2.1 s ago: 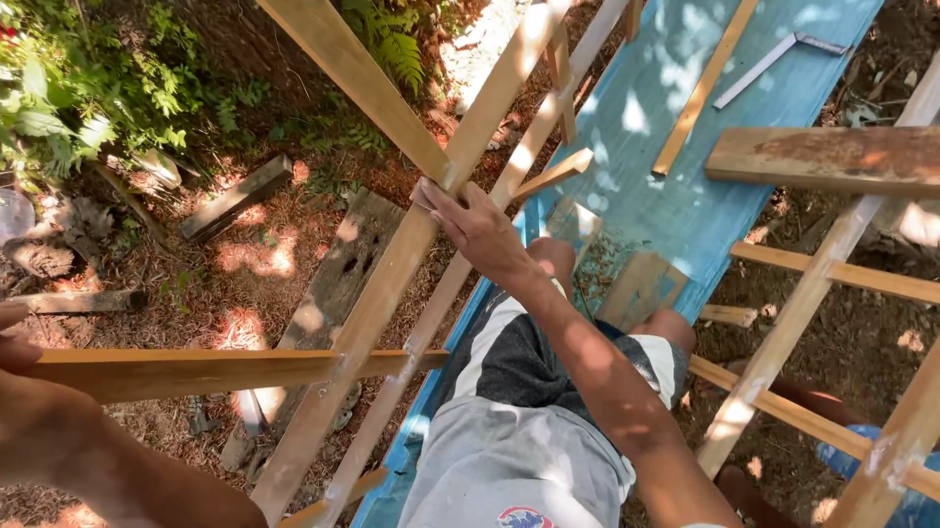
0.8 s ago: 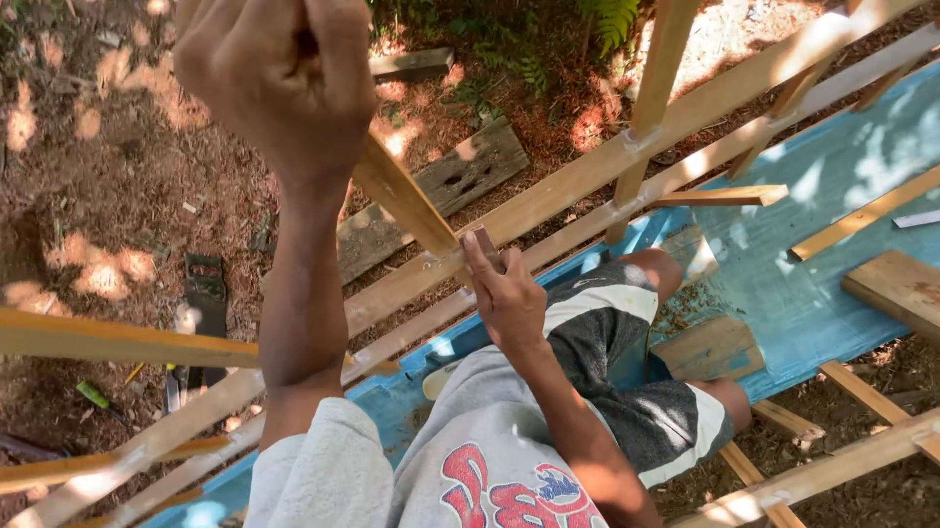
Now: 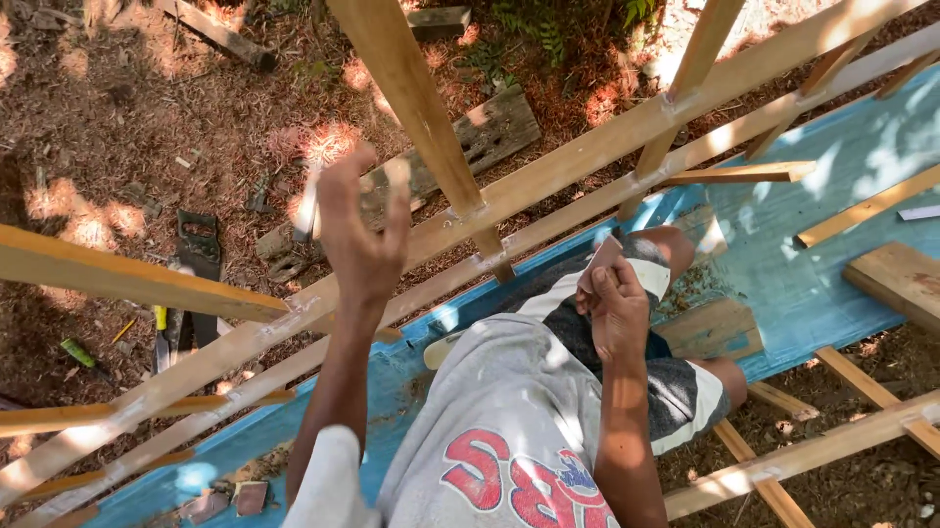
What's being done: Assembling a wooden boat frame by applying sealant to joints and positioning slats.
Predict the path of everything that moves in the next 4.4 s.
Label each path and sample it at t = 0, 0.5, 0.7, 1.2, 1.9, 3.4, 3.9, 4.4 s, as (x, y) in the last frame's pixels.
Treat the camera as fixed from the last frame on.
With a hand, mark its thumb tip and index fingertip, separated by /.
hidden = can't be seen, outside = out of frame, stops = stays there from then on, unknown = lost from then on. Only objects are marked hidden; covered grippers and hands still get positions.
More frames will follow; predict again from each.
small folded sandpaper piece: (601, 261) (502, 247) (446, 239) (433, 243) (432, 221) (443, 240) (434, 220) (535, 265)
left hand: (395, 184)/(366, 147) (452, 257)/(447, 218) (425, 240)/(407, 208) (404, 222)/(391, 266) (394, 217)/(393, 244) (395, 211)/(392, 243) (395, 212)/(385, 248) (386, 213)/(387, 229)
right hand: (594, 267)/(599, 249) (512, 266)/(503, 238) (459, 269)/(457, 234) (438, 266)/(435, 223) (441, 252)/(438, 211) (448, 262)/(444, 223) (448, 246)/(459, 197) (525, 272)/(528, 242)

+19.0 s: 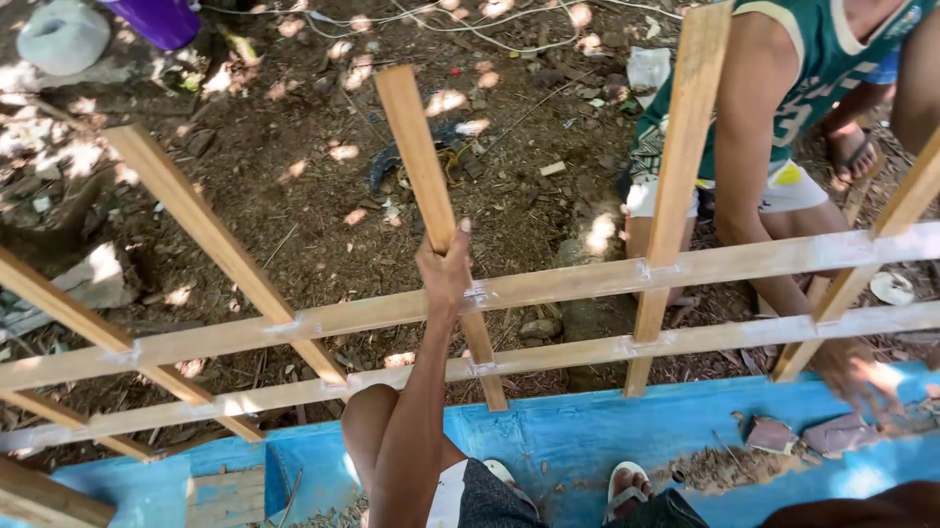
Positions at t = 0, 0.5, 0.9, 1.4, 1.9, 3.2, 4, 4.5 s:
small folded sandpaper piece: hidden hidden hidden (928, 527) (759, 461) (679, 230) (691, 125) (700, 50)
left hand: (467, 224)/(461, 238) (470, 220)/(460, 232) (429, 225)/(467, 232) (432, 227)/(463, 222) (443, 227)/(439, 217) (449, 219)/(472, 241) (452, 235)/(472, 236) (449, 231)/(473, 236)

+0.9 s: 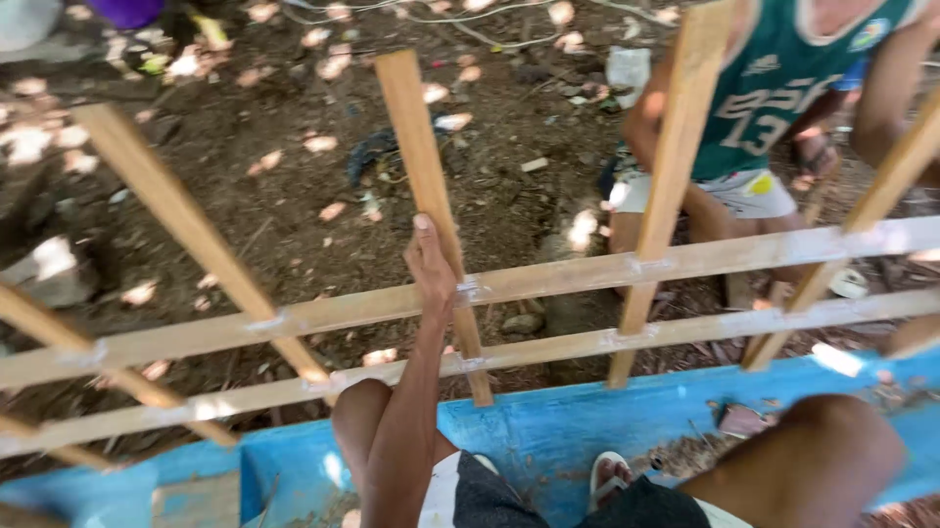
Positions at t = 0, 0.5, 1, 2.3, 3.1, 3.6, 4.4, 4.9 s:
small folded sandpaper piece: hidden (887, 510) (736, 454) (664, 232) (678, 130) (689, 57) (672, 184) (664, 247)
left hand: (416, 224)/(453, 232) (420, 227)/(450, 222) (432, 227)/(427, 217) (439, 219)/(461, 241) (442, 235)/(461, 236) (438, 231)/(461, 236) (434, 225)/(463, 237) (431, 225)/(461, 235)

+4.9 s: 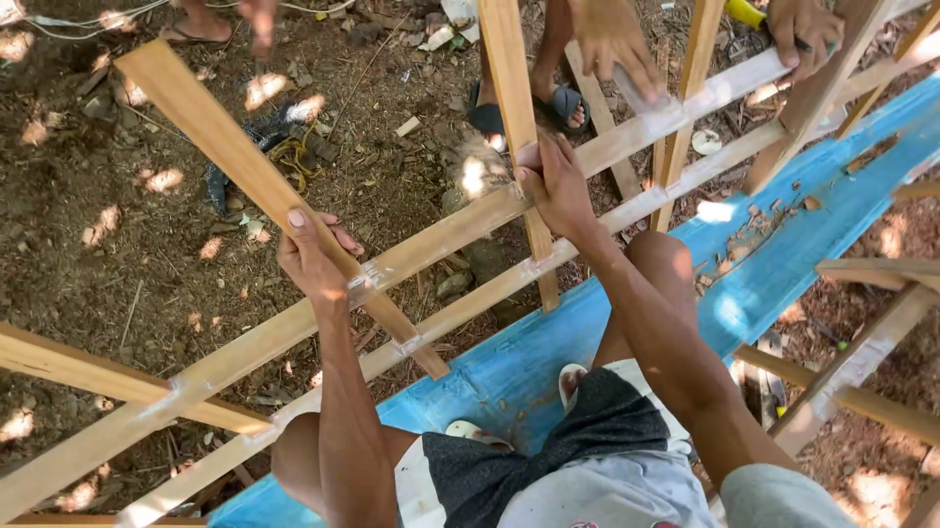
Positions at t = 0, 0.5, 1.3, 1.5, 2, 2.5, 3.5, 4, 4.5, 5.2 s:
small folded sandpaper piece: (529, 154) (522, 155) (527, 162) (530, 156) (536, 160) (541, 165) (525, 63) (534, 140) (535, 140) (537, 169)
right hand: (516, 168)/(535, 122) (504, 174)/(517, 164) (506, 183)/(529, 182) (517, 169)/(528, 171) (588, 95)/(567, 99) (536, 184)/(539, 156) (510, 79)/(511, 62) (528, 159)/(535, 137) (523, 156)/(524, 129) (525, 186)/(532, 162)

